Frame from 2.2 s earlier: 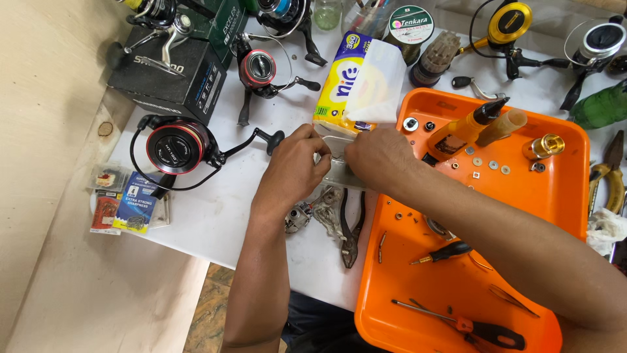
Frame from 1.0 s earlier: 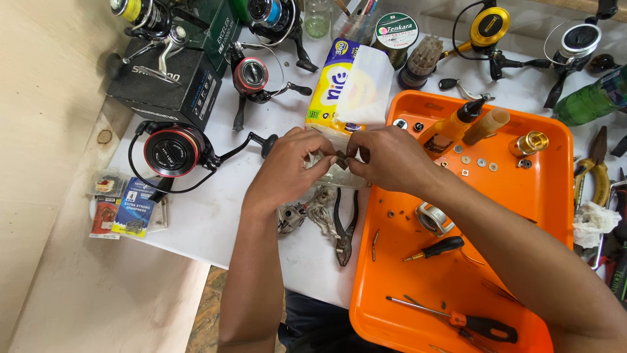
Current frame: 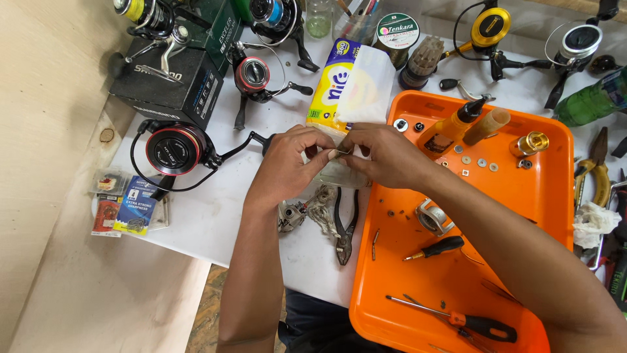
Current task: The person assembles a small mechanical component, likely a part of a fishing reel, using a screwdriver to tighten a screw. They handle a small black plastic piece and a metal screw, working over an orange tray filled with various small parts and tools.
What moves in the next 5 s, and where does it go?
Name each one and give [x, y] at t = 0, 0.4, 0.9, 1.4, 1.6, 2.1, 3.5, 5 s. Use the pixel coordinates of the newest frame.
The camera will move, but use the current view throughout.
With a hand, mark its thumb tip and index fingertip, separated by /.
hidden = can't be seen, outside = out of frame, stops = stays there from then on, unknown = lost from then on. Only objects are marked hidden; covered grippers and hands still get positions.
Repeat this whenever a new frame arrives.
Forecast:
small dark sandpaper piece: [343, 153] [342, 152] [345, 148] [338, 152] [341, 153] [340, 155] [350, 144] [345, 166]
thin bent metal wire: [339, 150] [336, 148] [335, 141] [338, 137] [341, 137] [344, 137] hidden hidden
left hand: [333, 150]/[336, 150] [330, 149]/[335, 149] [325, 145]/[327, 140] [331, 134]/[334, 137] [331, 135]/[335, 138] [335, 136]/[338, 137] [343, 158]/[340, 161] [313, 149]/[314, 148]
right hand: [343, 160]/[344, 156] [341, 158]/[343, 157] [349, 148]/[361, 151] [350, 154]/[357, 167] [353, 157]/[360, 172] [356, 149]/[367, 149] [360, 131]/[358, 146] [349, 159]/[357, 154]

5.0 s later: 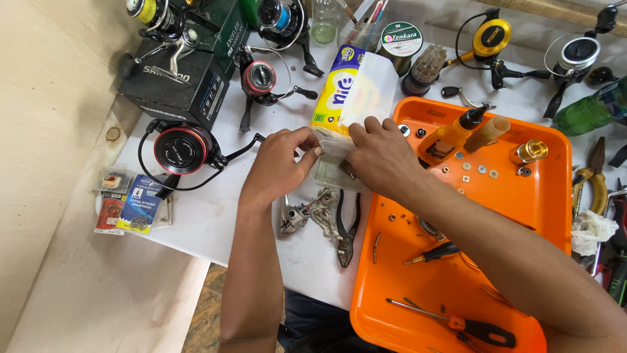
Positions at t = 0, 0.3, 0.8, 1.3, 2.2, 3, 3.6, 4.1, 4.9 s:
small dark sandpaper piece: [348, 170] [347, 166] [347, 159] [349, 159] hidden hidden [509, 284] [485, 266] [476, 254]
thin bent metal wire: hidden hidden [331, 155] [346, 158] hidden hidden [493, 289] [484, 267] hidden
left hand: [318, 152]/[319, 151] [317, 152]/[319, 153] [326, 152]/[327, 151] [340, 158]/[341, 158] [447, 243]/[445, 252] [467, 293]/[461, 301] [486, 279]/[465, 281] [475, 266]/[469, 268] [475, 266]/[462, 274]
right hand: [353, 162]/[361, 158] [351, 162]/[358, 162] [354, 163]/[356, 160] [356, 167]/[353, 160] [473, 273]/[460, 261] [507, 324]/[483, 312] [504, 286]/[491, 277] [473, 269]/[474, 276] [478, 271]/[467, 244]

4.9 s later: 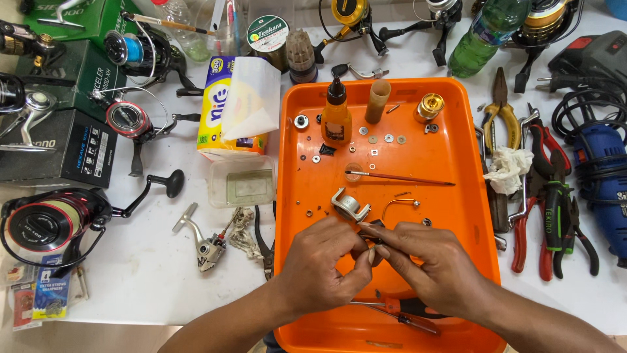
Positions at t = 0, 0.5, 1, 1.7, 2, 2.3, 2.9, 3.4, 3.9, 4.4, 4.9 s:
small dark sandpaper piece: [373, 235] [374, 235] [370, 233] [391, 235] [402, 251] [388, 262] [379, 268] [386, 265] [383, 267] [379, 272] [384, 268]
left hand: [369, 250]/[356, 263] [364, 246]/[356, 258] [364, 244]/[357, 256] [363, 240]/[371, 251] [365, 243]/[372, 256] [373, 254]/[370, 261] [376, 265]/[372, 272] [369, 262]/[362, 269] [371, 261]/[363, 266] [369, 266]/[362, 270] [368, 263]/[359, 270]
right hand: [379, 253]/[363, 227] [386, 251]/[370, 216] [384, 248]/[369, 221] [404, 241]/[385, 217] [411, 250]/[393, 229] [395, 261]/[399, 233] [388, 267]/[392, 262] [390, 258]/[398, 263] [388, 261]/[402, 266] [382, 268]/[401, 272] [388, 263]/[405, 268]

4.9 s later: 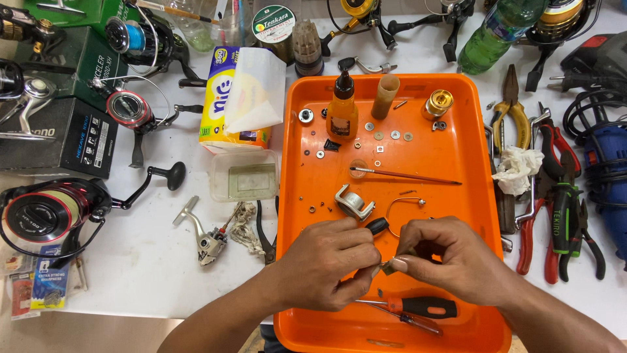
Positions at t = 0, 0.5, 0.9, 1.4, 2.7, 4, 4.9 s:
small dark sandpaper piece: [389, 267] [384, 267] [407, 235] [403, 237] [390, 226] [393, 235] [383, 225]
thin bent metal wire: hidden hidden [383, 257] [380, 245] hidden hidden [372, 227]
left hand: [374, 262]/[364, 268] [372, 261]/[365, 266] [376, 259]/[373, 261] [369, 254]/[360, 258] [368, 237]/[358, 245] [382, 252]/[375, 249] [373, 234]/[366, 237]
right hand: [393, 261]/[410, 267] [388, 260]/[405, 269] [415, 231]/[417, 236] [410, 240]/[414, 236] [390, 231]/[384, 230] [386, 241]/[392, 251] [394, 227]/[381, 223]

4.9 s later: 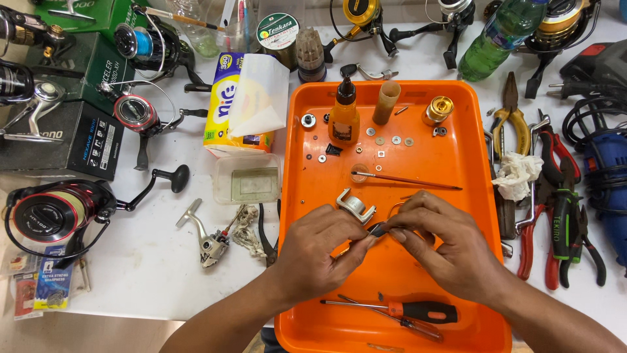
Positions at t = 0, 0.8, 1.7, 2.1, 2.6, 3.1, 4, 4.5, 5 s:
small dark sandpaper piece: [384, 228] [384, 231] [384, 241] [399, 242] [395, 242] [402, 225] [388, 237] [383, 237] [378, 229]
thin bent metal wire: [373, 230] [376, 233] [380, 241] [382, 244] [383, 245] [377, 233] [373, 230] [380, 232] [376, 225]
left hand: [374, 237]/[367, 240] [380, 247]/[368, 250] [373, 247]/[361, 257] [377, 251]/[371, 252] [376, 251]/[371, 255] [372, 245]/[358, 253] [368, 240]/[377, 239] [377, 250]/[378, 249] [376, 243]/[379, 239]
right hand: [395, 231]/[382, 227] [394, 238]/[388, 227] [388, 240]/[385, 237] [394, 243]/[389, 240] [388, 245]/[393, 245] [412, 223]/[405, 224] [401, 231]/[396, 225] [397, 234]/[397, 229] [389, 229]/[385, 216]

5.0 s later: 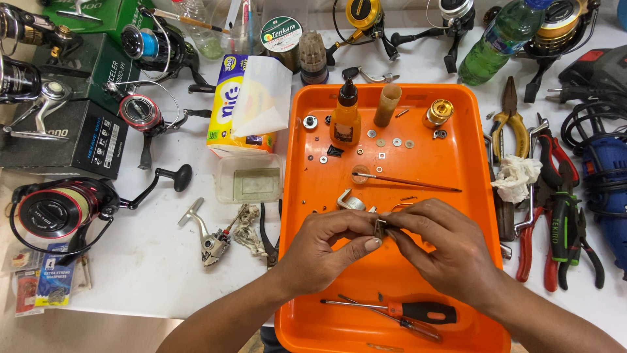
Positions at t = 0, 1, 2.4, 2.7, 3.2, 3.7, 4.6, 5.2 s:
small dark sandpaper piece: [379, 228] [381, 226] [390, 228] [395, 223] [380, 254] [378, 256] [378, 251] hidden
thin bent metal wire: [377, 225] [388, 234] [387, 244] [381, 233] hidden hidden hidden hidden
left hand: [376, 242]/[380, 239] [385, 253]/[379, 255] [385, 259]/[380, 257] [378, 238]/[378, 242] [378, 252]/[379, 254] [379, 256]/[376, 259] [381, 252]/[376, 256] [368, 244]/[366, 246]
right hand: [390, 229]/[386, 216] [387, 232]/[392, 219] [400, 239]/[391, 218] [409, 235]/[406, 231] [397, 252]/[380, 240] [396, 249]/[381, 235] stops

